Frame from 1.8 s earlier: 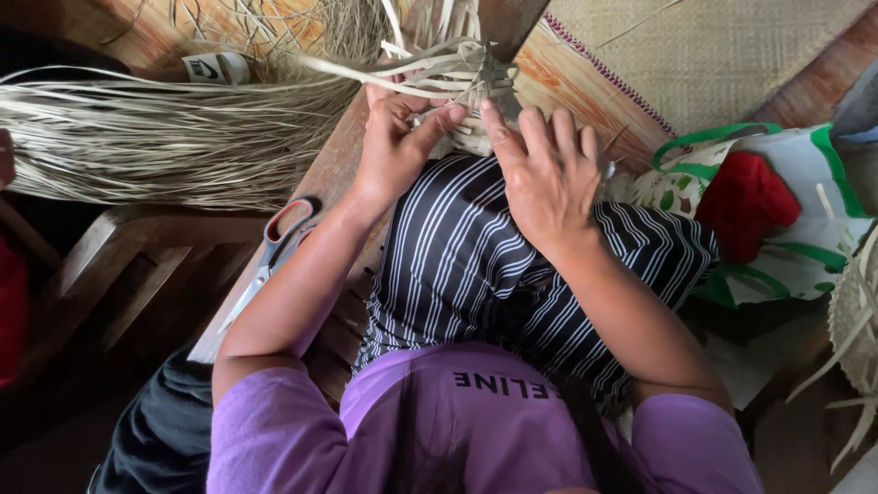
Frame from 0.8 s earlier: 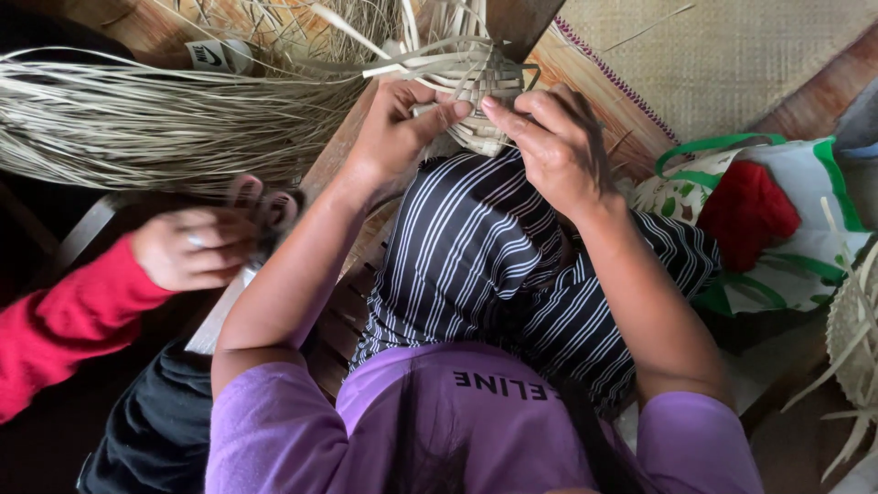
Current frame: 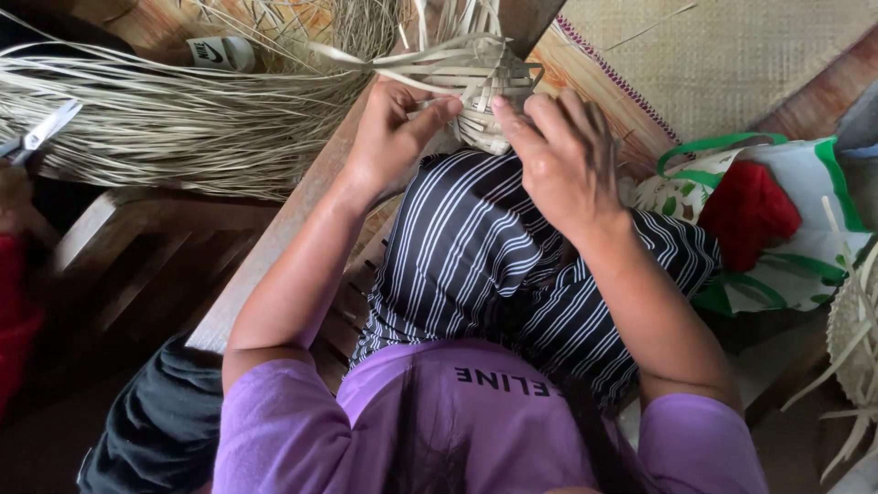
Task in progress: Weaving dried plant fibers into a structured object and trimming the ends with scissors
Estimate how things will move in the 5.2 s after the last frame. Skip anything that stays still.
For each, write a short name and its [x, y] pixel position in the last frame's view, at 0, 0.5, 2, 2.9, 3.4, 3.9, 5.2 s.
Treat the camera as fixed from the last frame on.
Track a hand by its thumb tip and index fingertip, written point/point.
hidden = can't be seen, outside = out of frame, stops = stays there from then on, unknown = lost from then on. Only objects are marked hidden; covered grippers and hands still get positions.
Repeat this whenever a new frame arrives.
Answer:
small woven palm-leaf basket: [483, 88] [479, 87] [483, 91] [474, 93] [471, 94] [472, 96] [465, 97]
left hand: [464, 101]/[473, 91] [461, 101]/[454, 123] [464, 133]/[452, 145] [455, 125]/[455, 112] [446, 109]/[441, 101] [433, 112]/[455, 108] [464, 118]/[467, 122]
right hand: [528, 119]/[498, 98] [509, 108]/[492, 97] [509, 110]/[511, 108] [504, 109]/[506, 107] [500, 106]/[503, 106] [502, 107]/[501, 106] [488, 121]/[483, 127]

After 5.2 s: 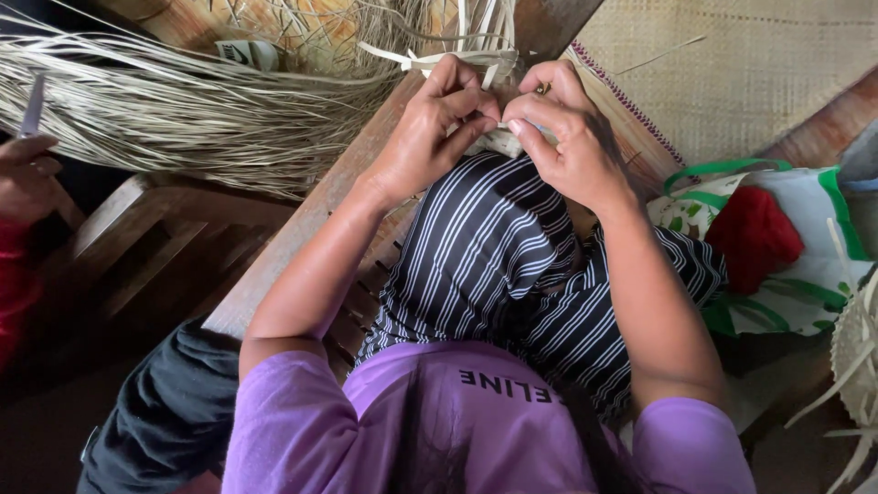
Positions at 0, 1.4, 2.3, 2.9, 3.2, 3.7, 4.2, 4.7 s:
small woven palm-leaf basket: [494, 96] [485, 97] [482, 98] [491, 97] [498, 97] [506, 97] [507, 98] [514, 98]
white-handled metal weaving tool: hidden [530, 116] [501, 119] [518, 118] [520, 118] [535, 129] [536, 135] hidden
left hand: [492, 116]/[494, 120] [463, 108]/[450, 111] [462, 112]/[450, 110] [463, 108]/[463, 107] [471, 105]/[473, 108] [470, 120]/[477, 108] [475, 118]/[479, 115] [490, 119]/[487, 121]
right hand: [514, 120]/[509, 126] [509, 111]/[515, 112] [503, 116]/[504, 115] [516, 119]/[511, 106] [521, 121]/[516, 95] [533, 116]/[515, 103] [534, 121]/[510, 105] [547, 123]/[516, 108]

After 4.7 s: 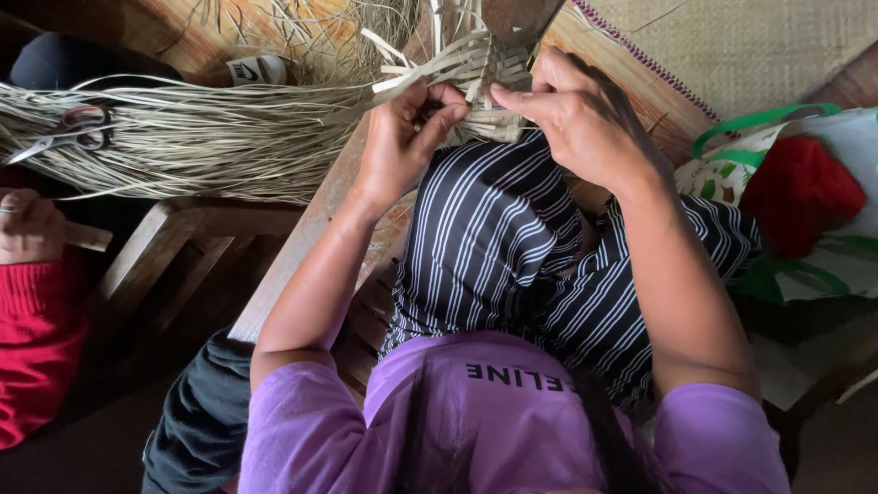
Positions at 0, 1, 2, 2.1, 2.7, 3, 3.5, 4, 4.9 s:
small woven palm-leaf basket: [484, 82] [483, 85] [485, 87] [484, 87] [478, 87] [469, 86] [457, 89] stops
white-handled metal weaving tool: hidden hidden [525, 101] [524, 103] [520, 119] [503, 118] [488, 120] [493, 111] [486, 111]
left hand: [462, 108]/[460, 110] [460, 109]/[458, 112] [466, 120]/[459, 111] [466, 118]/[457, 114] [456, 117]/[421, 125] [459, 122]/[427, 118] [450, 127]/[421, 135] [450, 136]/[419, 127] [443, 127]/[433, 124]
right hand: [525, 103]/[489, 92] [544, 110]/[485, 96] [535, 109]/[515, 81] [532, 111]/[513, 85] [498, 121]/[501, 109] [474, 123]/[480, 116] [467, 124]/[474, 123] [480, 112]/[489, 110] [484, 122]/[484, 120]

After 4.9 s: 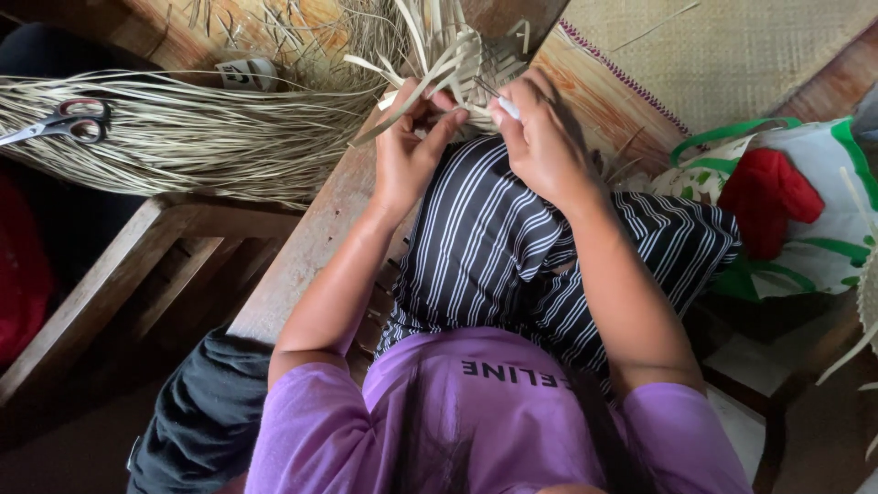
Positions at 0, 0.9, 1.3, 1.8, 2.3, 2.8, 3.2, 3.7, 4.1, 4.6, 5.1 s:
small woven palm-leaf basket: [480, 77] [485, 78] [478, 80] [481, 80] [481, 80] [487, 76] [497, 68] [519, 82] [546, 164] [503, 295] [518, 316]
white-handled metal weaving tool: [503, 103] [521, 92] [517, 91] [520, 90] [520, 85] [520, 92] hidden hidden hidden hidden hidden
left hand: [465, 115]/[455, 112] [469, 122]/[453, 112] [461, 111]/[448, 100] [465, 101]/[451, 97] [472, 106]/[459, 95] [470, 101]/[455, 84] [470, 111]/[459, 78] [493, 133]/[483, 108] [523, 203]/[509, 174] [504, 330]/[479, 297] [499, 329]/[480, 296]
right hand: [501, 113]/[501, 111] [510, 99]/[514, 100] [501, 97]/[503, 98] [499, 91]/[506, 99] [502, 82]/[511, 91] [521, 105]/[522, 86] [508, 123]/[494, 97] [530, 141]/[512, 116] [560, 210]/[535, 183] [552, 312]/[507, 297] [518, 335]/[500, 324]

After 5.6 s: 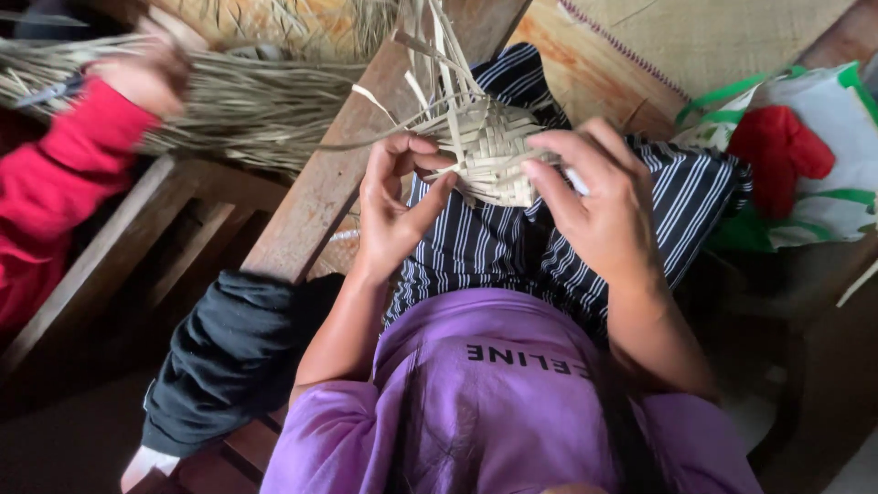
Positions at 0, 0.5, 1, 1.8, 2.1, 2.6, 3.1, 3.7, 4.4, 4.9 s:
small woven palm-leaf basket: [491, 151] [481, 151] [479, 154] [478, 157] [471, 161] [468, 161] [464, 163] [459, 166] [456, 166] [463, 162]
white-handled metal weaving tool: [573, 177] [521, 160] [575, 169] [537, 190] [527, 191] [523, 190] [516, 194] [511, 195] [509, 197] [517, 193]
left hand: [457, 176]/[430, 147] [457, 181]/[448, 171] [445, 168]/[442, 167] [447, 190]/[450, 183] [446, 193]/[439, 173] [448, 190]/[446, 182] [435, 198]/[434, 191] [428, 191]/[420, 179] [427, 184]/[422, 180] [425, 188]/[428, 176]
right hand: [529, 162]/[528, 142] [498, 165]/[510, 164] [484, 209]/[536, 123] [459, 226]/[516, 134] [460, 225]/[516, 132] [454, 223]/[508, 131] [447, 226]/[500, 135] [444, 226]/[495, 135] [442, 225]/[493, 135] [450, 224]/[500, 134]

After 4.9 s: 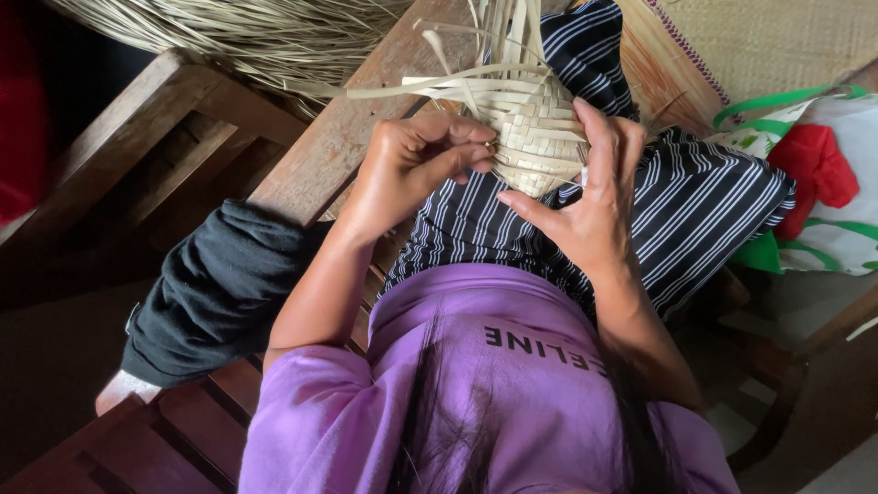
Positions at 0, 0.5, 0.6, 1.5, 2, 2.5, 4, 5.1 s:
white-handled metal weaving tool: [584, 176] [579, 176] [579, 177] [575, 177] [578, 177] [587, 180] hidden [533, 154]
left hand: [489, 152]/[493, 139] [487, 150]/[496, 144] [484, 152]/[491, 147] [468, 152]/[467, 147] [478, 157]/[479, 155] [484, 154]/[487, 143] [504, 161]/[506, 161] [491, 166]/[498, 155]
right hand: [500, 197]/[582, 105] [497, 197]/[575, 103] [496, 198]/[574, 103] [493, 199]/[572, 104] [495, 201]/[573, 102] [506, 200]/[582, 108] [572, 162]/[562, 152] [560, 156]/[548, 145]

